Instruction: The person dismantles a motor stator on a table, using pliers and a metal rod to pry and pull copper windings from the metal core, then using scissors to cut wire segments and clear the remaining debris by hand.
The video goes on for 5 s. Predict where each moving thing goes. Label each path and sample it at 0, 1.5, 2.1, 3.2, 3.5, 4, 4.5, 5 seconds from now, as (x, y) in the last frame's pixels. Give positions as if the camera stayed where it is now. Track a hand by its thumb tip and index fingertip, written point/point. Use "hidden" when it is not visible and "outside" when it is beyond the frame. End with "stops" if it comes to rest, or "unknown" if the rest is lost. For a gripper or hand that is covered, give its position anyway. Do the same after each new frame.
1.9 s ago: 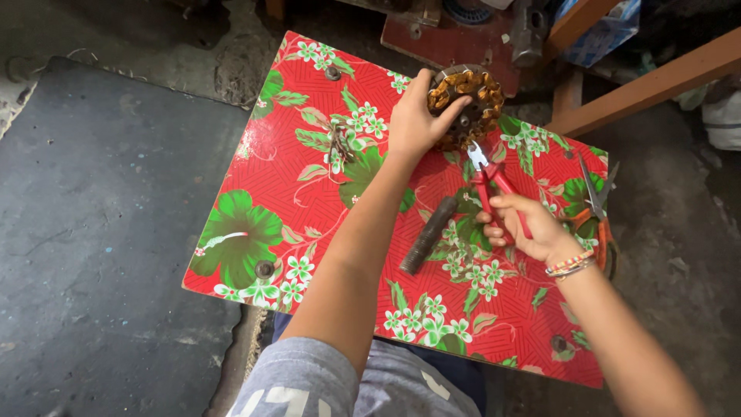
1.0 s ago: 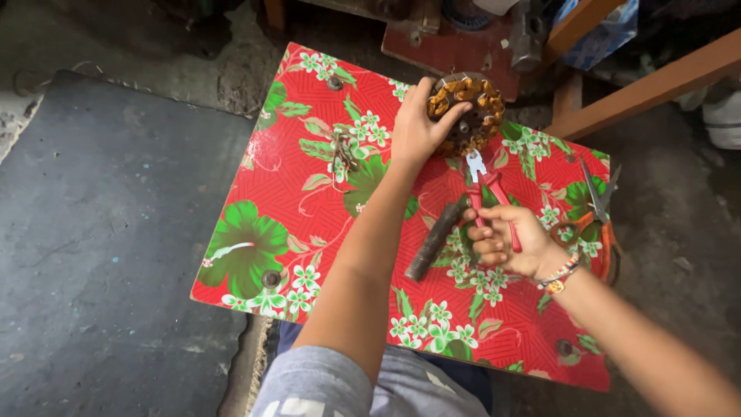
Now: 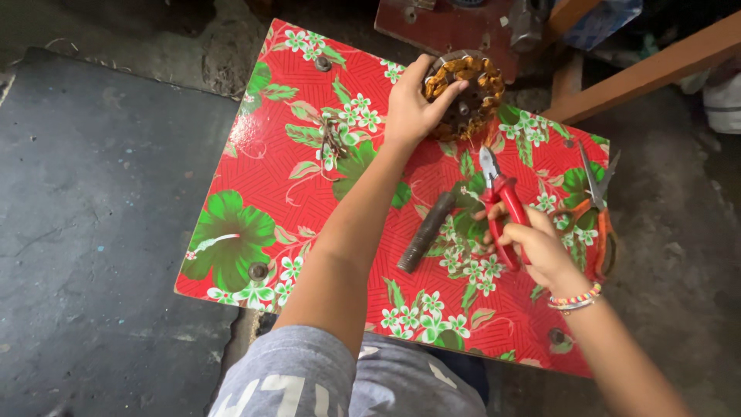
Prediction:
round motor stator with copper windings: (464, 96) (461, 97) (457, 93) (469, 103) (474, 123) (470, 117) (470, 108) (481, 113)
red-handled cutting pliers: (500, 197) (489, 174) (496, 163) (484, 184) (484, 208) (493, 204) (487, 192) (495, 191)
left hand: (464, 85)/(441, 69) (461, 88)/(439, 71) (461, 87)/(436, 70) (472, 93)/(443, 70) (478, 105)/(459, 78) (471, 102)/(453, 78) (475, 94)/(449, 62) (530, 69)/(500, 74)
right hand: (504, 237)/(494, 215) (497, 206)/(472, 177) (514, 189)/(482, 175) (481, 216)/(481, 208) (482, 241)/(481, 233) (497, 245)/(492, 223) (481, 212)/(494, 189) (480, 191)/(483, 208)

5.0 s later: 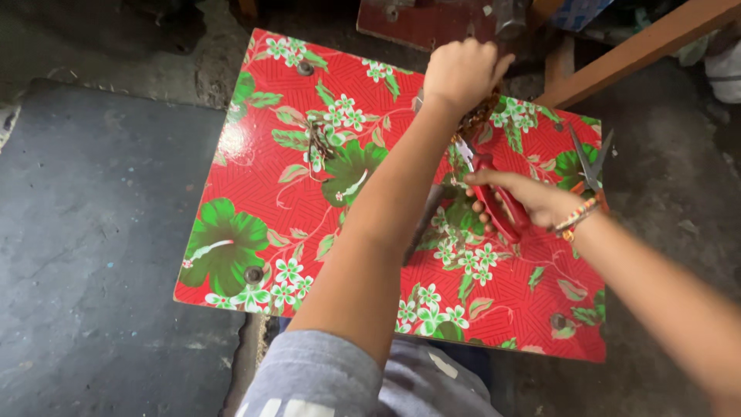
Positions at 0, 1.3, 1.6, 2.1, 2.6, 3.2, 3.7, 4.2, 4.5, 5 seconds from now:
round motor stator with copper windings: (467, 104) (453, 102) (449, 101) (447, 102) (449, 100) (447, 103) (444, 102) stops
red-handled cutting pliers: (485, 178) (507, 196) (507, 200) (499, 214) (498, 196) (617, 131) (629, 88) (602, 119) (601, 122) (599, 127)
left hand: (510, 57)/(482, 65) (466, 41)/(450, 54) (460, 40)/(448, 49) (458, 46)/(445, 55) (456, 51)/(443, 62) (456, 52)/(441, 62) (451, 48)/(438, 60) (445, 47)/(432, 61) stops
right hand: (470, 180)/(475, 197) (484, 214)/(493, 223) (510, 218)/(514, 192) (498, 223)/(492, 221) (503, 209)/(496, 211) (520, 194)/(524, 204) (597, 169)/(593, 193) (582, 171)/(575, 201) (552, 180)/(553, 207) (544, 182)/(545, 205)

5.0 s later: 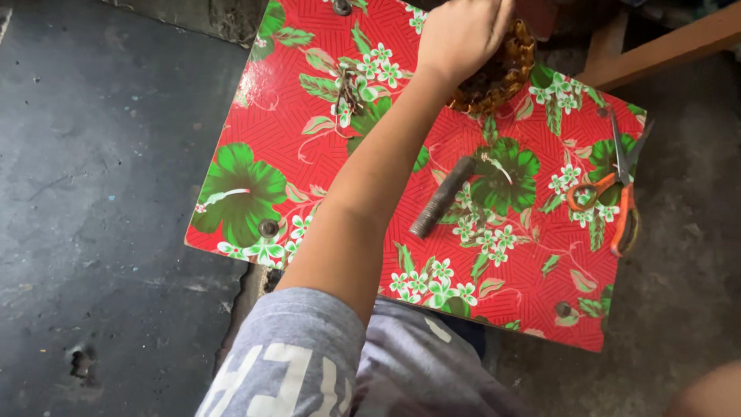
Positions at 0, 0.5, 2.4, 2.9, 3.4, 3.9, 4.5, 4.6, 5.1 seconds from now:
round motor stator with copper windings: (492, 67) (495, 72) (490, 65) (492, 65) (493, 65) (496, 64) (506, 64) stops
red-handled cutting pliers: (700, 128) (693, 133) (611, 167) (600, 174) (609, 166) (606, 191) (509, 223) (506, 220) (478, 194)
right hand: (603, 178)/(597, 203) (632, 196)/(628, 215) (634, 163)/(640, 171) (618, 162)/(613, 174) (629, 166)/(617, 167) (679, 178)/(630, 163) (520, 206)/(491, 200) (516, 205)/(486, 205) (527, 220)/(472, 185)

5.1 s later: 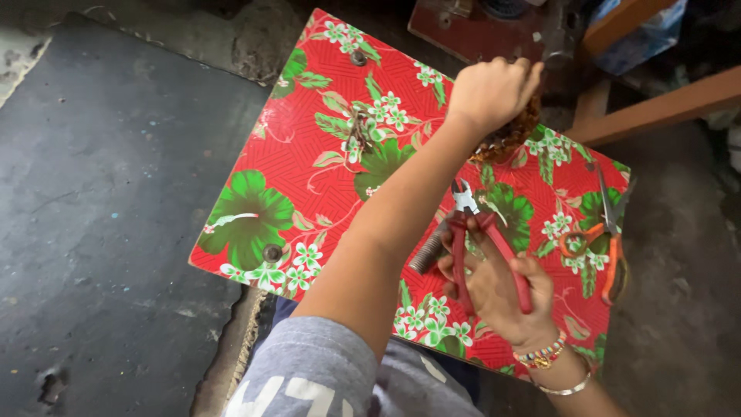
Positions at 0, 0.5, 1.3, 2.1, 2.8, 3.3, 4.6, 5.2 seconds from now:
red-handled cutting pliers: (477, 232) (516, 206) (515, 205) (511, 195) (509, 196) (512, 191) (517, 193) (510, 201)
right hand: (521, 257)/(472, 224) (521, 228)/(497, 210) (540, 235)/(514, 218) (547, 221)/(518, 213) (543, 219)/(501, 204) (541, 206)/(504, 199) (529, 186)/(502, 197) (502, 225)/(507, 202)

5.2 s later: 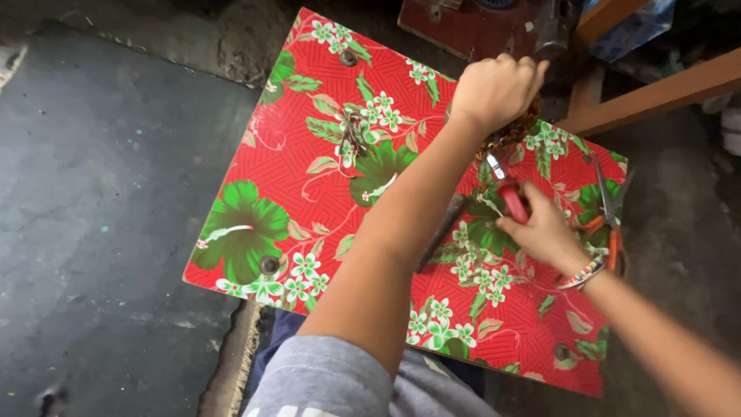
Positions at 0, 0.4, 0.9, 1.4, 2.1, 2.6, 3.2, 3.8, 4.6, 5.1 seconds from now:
round motor stator with copper windings: (501, 115) (509, 123) (494, 129) (487, 126) (481, 100) (479, 195) (482, 192) (469, 165) (448, 125) (446, 127)
red-handled cutting pliers: (511, 196) (508, 204) (505, 218) (504, 220) (529, 274) (557, 261) (539, 266) (529, 241) (494, 203) (530, 218)
left hand: (547, 68)/(520, 82) (547, 66)/(523, 79) (507, 63)/(499, 84) (482, 58)/(480, 85) (440, 55)/(448, 64) (473, 162)/(474, 167) (512, 152)/(483, 175) (498, 130)/(468, 148) (497, 134)/(471, 138) (488, 131)/(471, 133)
right hand: (503, 220)/(508, 197) (507, 233)/(505, 211) (498, 255)/(497, 219) (495, 265)/(494, 238) (532, 313)/(517, 282) (543, 298)/(534, 266) (559, 303)/(526, 258) (551, 276)/(506, 245) (507, 223)/(476, 205) (524, 238)/(533, 215)

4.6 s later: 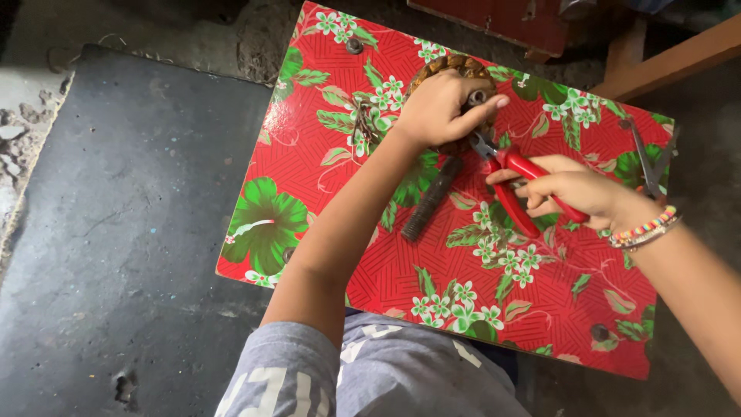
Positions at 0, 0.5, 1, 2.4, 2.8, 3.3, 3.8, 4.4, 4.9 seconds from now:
round motor stator with copper windings: (453, 101) (451, 103) (449, 109) (440, 95) (442, 98) (444, 90) (435, 92) (449, 97) (441, 93)
red-handled cutting pliers: (513, 176) (555, 188) (553, 178) stops
dark threaded metal rod: (432, 198) (432, 198) (440, 229) (624, 61) (585, 84) (529, 91) (511, 101) (519, 109) (511, 115)
left hand: (504, 103)/(480, 110) (495, 101)/(480, 105) (489, 117)/(470, 97) (460, 40)/(470, 84) (453, 39)/(468, 85) (464, 42)/(473, 84) (461, 35)/(470, 78) (458, 41)/(474, 82) (448, 51)/(464, 85)
right hand: (528, 195)/(495, 180) (549, 210)/(557, 184) (455, 229)/(443, 201) (703, 39)/(640, 73) (608, 65)/(594, 83) (529, 81)/(526, 99) (512, 82)/(507, 106) (522, 89)/(522, 112) (530, 100)/(521, 121)

